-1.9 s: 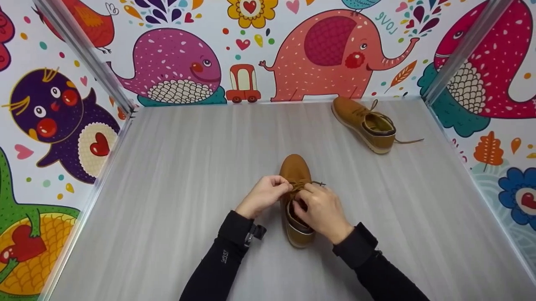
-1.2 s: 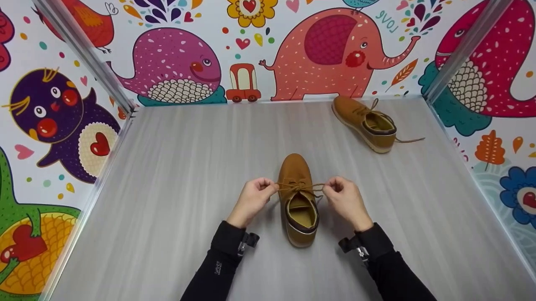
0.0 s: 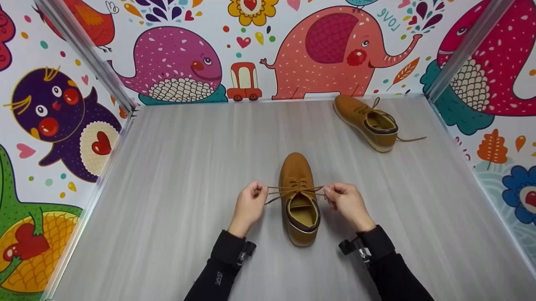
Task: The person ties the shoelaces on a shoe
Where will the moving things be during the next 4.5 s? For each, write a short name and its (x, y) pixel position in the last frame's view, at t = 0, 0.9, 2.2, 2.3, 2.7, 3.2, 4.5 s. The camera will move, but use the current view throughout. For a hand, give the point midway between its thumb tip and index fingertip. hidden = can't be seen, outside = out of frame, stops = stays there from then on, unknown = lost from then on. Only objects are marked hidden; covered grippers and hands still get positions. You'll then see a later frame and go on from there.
left hand: (267, 195) (267, 193) (271, 186) (269, 186) (260, 192) (269, 193) (253, 193)

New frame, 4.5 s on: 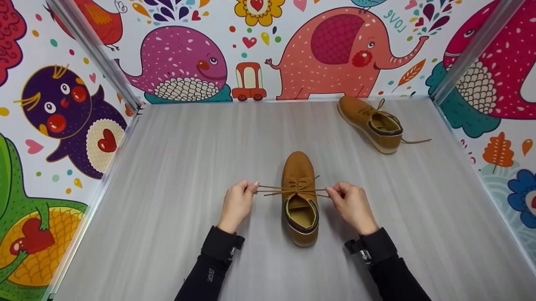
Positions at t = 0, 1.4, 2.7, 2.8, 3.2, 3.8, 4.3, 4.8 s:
tan lace-up shoe: (300, 198) (302, 199) (265, 154) (262, 148) (257, 135) stops
tan lace-up shoe: (371, 124) (371, 124) (371, 124) (371, 124) (371, 124) (369, 122) (369, 127) (343, 155)
left hand: (256, 192) (286, 214) (264, 170) (261, 163) (256, 148) (250, 146) (280, 158) (306, 172)
right hand: (328, 197) (328, 221) (273, 177) (269, 170) (278, 159) (383, 120) (389, 137) (361, 166)

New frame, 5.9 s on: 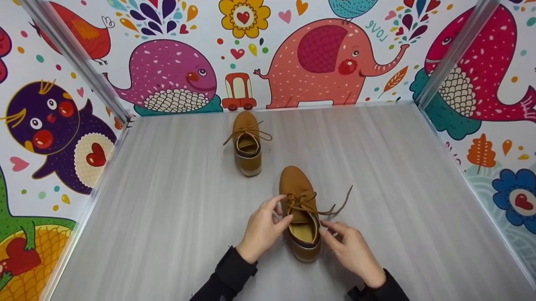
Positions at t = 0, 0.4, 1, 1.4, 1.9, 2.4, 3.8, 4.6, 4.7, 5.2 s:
left hand: (289, 210) (295, 209) (271, 190) (248, 188) (230, 197) (238, 172) (292, 197) (293, 209) (291, 211) (288, 212)
right hand: (319, 229) (326, 220) (322, 222) (338, 217) (350, 217) (348, 214) (303, 171) (324, 207) (326, 208) (328, 213)

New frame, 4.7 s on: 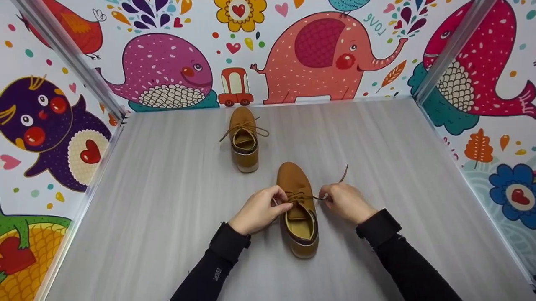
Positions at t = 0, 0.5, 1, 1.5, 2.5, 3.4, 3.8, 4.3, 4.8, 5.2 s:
left hand: (289, 208) (285, 209) (275, 208) (286, 197) (294, 191) (291, 192) (291, 195) (286, 197) stops
right hand: (323, 204) (326, 209) (365, 189) (352, 194) (304, 204) (305, 198) (302, 200) (348, 191) (309, 204) (315, 207)

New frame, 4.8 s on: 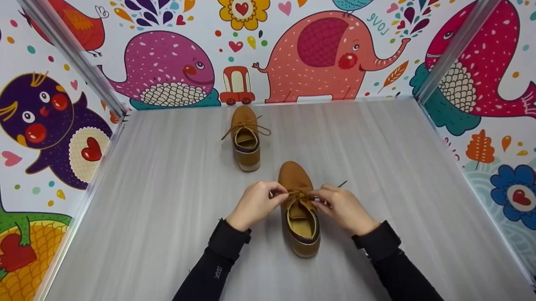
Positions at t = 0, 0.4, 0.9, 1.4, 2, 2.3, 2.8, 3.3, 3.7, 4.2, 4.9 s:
left hand: (288, 200) (287, 199) (269, 205) (263, 206) (275, 179) (293, 164) (287, 196) (287, 188) (287, 192) stops
right hand: (311, 203) (317, 206) (350, 204) (352, 204) (345, 204) (344, 199) (325, 209) (317, 189) (317, 182) (346, 188) (270, 173)

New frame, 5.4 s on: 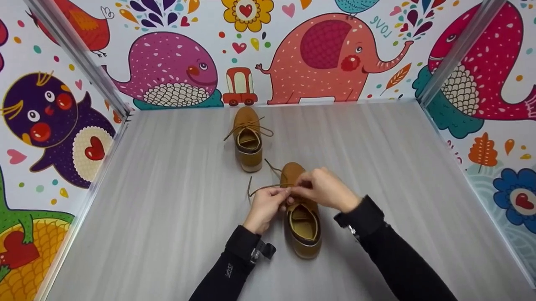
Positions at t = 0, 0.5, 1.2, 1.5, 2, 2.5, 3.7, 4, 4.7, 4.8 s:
left hand: (292, 194) (288, 195) (286, 219) (278, 237) (277, 206) (273, 198) (295, 204) (305, 216) (292, 204) (293, 205)
right hand: (291, 194) (290, 208) (300, 194) (302, 191) (300, 191) (301, 191) (299, 193) (298, 193) (294, 209) (296, 211)

